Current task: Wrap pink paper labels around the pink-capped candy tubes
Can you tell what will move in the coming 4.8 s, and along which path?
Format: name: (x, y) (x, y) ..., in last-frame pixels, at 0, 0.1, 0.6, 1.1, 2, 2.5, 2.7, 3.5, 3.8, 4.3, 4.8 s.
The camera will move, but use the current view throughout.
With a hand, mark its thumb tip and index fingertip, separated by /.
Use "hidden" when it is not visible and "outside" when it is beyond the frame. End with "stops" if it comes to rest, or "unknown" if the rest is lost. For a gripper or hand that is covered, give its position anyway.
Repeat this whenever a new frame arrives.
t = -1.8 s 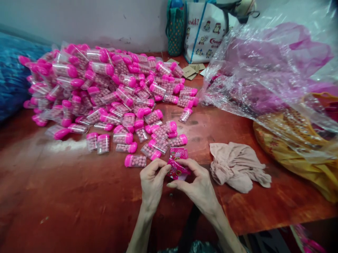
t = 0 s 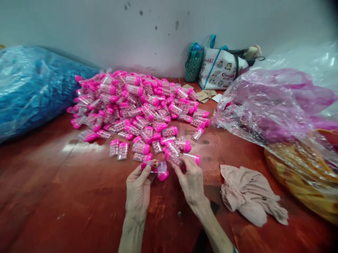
pink printed label sleeve: (153, 167) (151, 164) (161, 165) (164, 157) (163, 157) (164, 157) (165, 156) (167, 158) (166, 160) (166, 160) (169, 153)
pink-capped candy tube: (174, 159) (178, 157) (184, 171) (187, 172) (184, 174) (182, 175) (182, 175) (184, 178) (182, 181) (184, 180) (179, 176)
left hand: (151, 166)/(148, 165) (149, 165)/(146, 163) (162, 164)/(160, 156) (169, 162)/(162, 150) (172, 161)/(175, 154) (174, 163)/(180, 160) (173, 161)/(181, 160) (181, 169)/(185, 165) (174, 171)/(182, 168) (176, 168)/(184, 163) (179, 169)/(186, 173)
right hand: (176, 164)/(176, 160) (180, 165)/(181, 160) (190, 179)/(187, 172) (194, 182)/(193, 175) (188, 185)/(188, 176) (185, 184)/(185, 178) (184, 186)/(186, 178) (184, 188)/(180, 182) (185, 190)/(180, 186) (184, 190)/(180, 185) (200, 180)/(198, 174)

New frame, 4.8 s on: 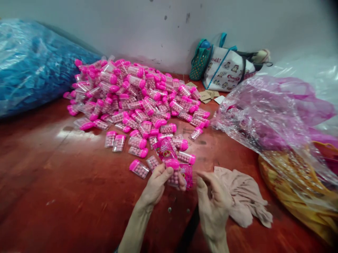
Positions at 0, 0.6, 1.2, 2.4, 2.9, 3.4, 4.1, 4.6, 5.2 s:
pink printed label sleeve: (165, 150) (187, 155) (182, 152) (187, 158) (186, 158) (185, 158) (172, 155) (176, 158) (170, 161)
pink-capped candy tube: (173, 174) (181, 175) (177, 171) (180, 176) (178, 176) (178, 175) (173, 167) (176, 173) (172, 175)
left hand: (174, 167)/(180, 172) (187, 177)/(186, 176) (181, 168)/(181, 168) (179, 167)/(180, 169) (176, 165)/(178, 169) (178, 166)/(180, 174) (174, 162)/(177, 167) (172, 163)/(172, 169) (171, 162)/(175, 164)
right hand: (194, 179)/(192, 174) (193, 168)/(186, 171) (187, 168)/(183, 171) (183, 170)/(180, 171) (186, 168)/(180, 169) (183, 168)/(178, 168) (171, 179)/(170, 188) (176, 179)/(174, 188) (170, 186)/(171, 190)

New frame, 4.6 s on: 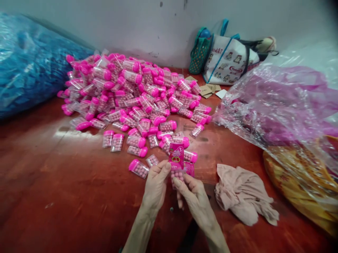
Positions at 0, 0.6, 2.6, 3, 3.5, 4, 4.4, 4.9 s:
pink printed label sleeve: (176, 157) (170, 160) hidden hidden hidden hidden hidden hidden
pink printed label sleeve: (189, 169) (189, 169) (189, 169) (184, 175) (185, 175) (188, 174) (192, 172) (188, 180)
pink-capped candy tube: (139, 169) (139, 169) (139, 169) (144, 164) (150, 159) (152, 161) stops
left hand: (172, 163)/(173, 169) (171, 162)/(175, 163) (99, 202)/(103, 194) (161, 172)/(161, 155) (170, 176)/(172, 161) (181, 186)/(184, 173) (184, 187)/(185, 174) (185, 179)/(186, 183)
right hand: (177, 179)/(175, 188) (171, 187)/(172, 191) (189, 179)/(191, 174) (189, 176)/(186, 170) (196, 174)/(192, 176) (202, 175)/(196, 178) (209, 175)/(202, 179) (196, 183)/(191, 184)

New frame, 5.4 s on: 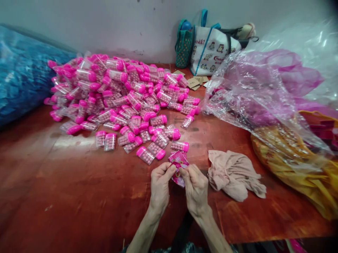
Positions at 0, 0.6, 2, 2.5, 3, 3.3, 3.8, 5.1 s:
pink printed label sleeve: (178, 162) (174, 162) (171, 171) (167, 172) (134, 171) (128, 174) (125, 178) (141, 179)
pink-capped candy tube: (156, 150) (156, 150) (156, 150) (156, 150) (153, 151) (150, 175) (144, 189) (163, 178)
left hand: (175, 166)/(175, 172) (169, 167)/(166, 162) (168, 169)/(169, 163) (164, 170)/(164, 163) (132, 170)/(130, 166) (127, 174)/(124, 169) (127, 175)/(124, 173) (139, 173)/(139, 171)
right hand: (184, 169)/(183, 182) (178, 169)/(174, 171) (179, 167)/(175, 173) (175, 165)/(176, 180) (156, 160)/(154, 152) (158, 175)/(150, 167) (152, 189)/(142, 186) (166, 180)/(166, 185)

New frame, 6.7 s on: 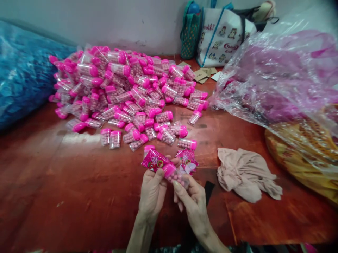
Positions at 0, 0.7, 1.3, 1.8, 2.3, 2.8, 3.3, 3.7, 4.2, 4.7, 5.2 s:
pink printed label sleeve: (155, 161) (157, 160) (164, 154) (183, 157) (185, 156) (188, 159) (185, 159) (184, 163) (174, 156) stops
left hand: (164, 167)/(166, 158) (168, 165)/(172, 162) (173, 167)/(179, 166) (184, 183)/(186, 182) (182, 175)/(185, 178) (185, 178)/(184, 181) (187, 177)/(186, 179) (178, 176)/(179, 167) (172, 165)/(180, 166) (175, 169)/(180, 167) (176, 177)/(179, 172)
right hand: (176, 183)/(173, 185) (171, 182)/(169, 187) (176, 180)/(170, 180) (183, 169)/(179, 173) (183, 170)/(181, 170) (180, 172)/(179, 171) (178, 173)/(177, 174) (178, 176)/(177, 174) (177, 186)/(173, 189) (180, 184)/(176, 187) (178, 181)/(178, 191)

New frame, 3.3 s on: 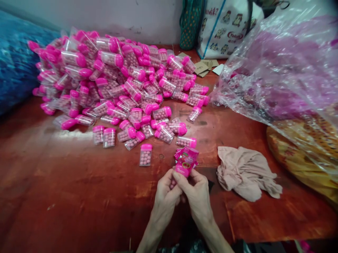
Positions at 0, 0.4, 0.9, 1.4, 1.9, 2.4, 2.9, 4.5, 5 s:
pink printed label sleeve: (185, 162) (185, 167) (174, 161) (173, 161) (175, 162) (173, 167) (173, 170) (72, 220) (80, 204)
pink-capped candy tube: (178, 177) (183, 184) (183, 184) (184, 185) (182, 182) (179, 179) (177, 179) (75, 221) (80, 205)
left hand: (187, 178)/(186, 180) (178, 178)/(179, 168) (171, 166)/(179, 167) (175, 171)/(180, 168) (175, 179)/(178, 173) (175, 175)/(182, 171) (174, 175)/(181, 176) (85, 216)/(81, 215) unknown
right hand: (177, 174)/(176, 174) (177, 178)/(177, 175) (177, 189)/(172, 192) (179, 187)/(175, 190) (177, 183)/(177, 194) (175, 184)/(173, 193) (171, 187)/(172, 198) (231, 166)/(231, 166) (195, 159)/(196, 163)

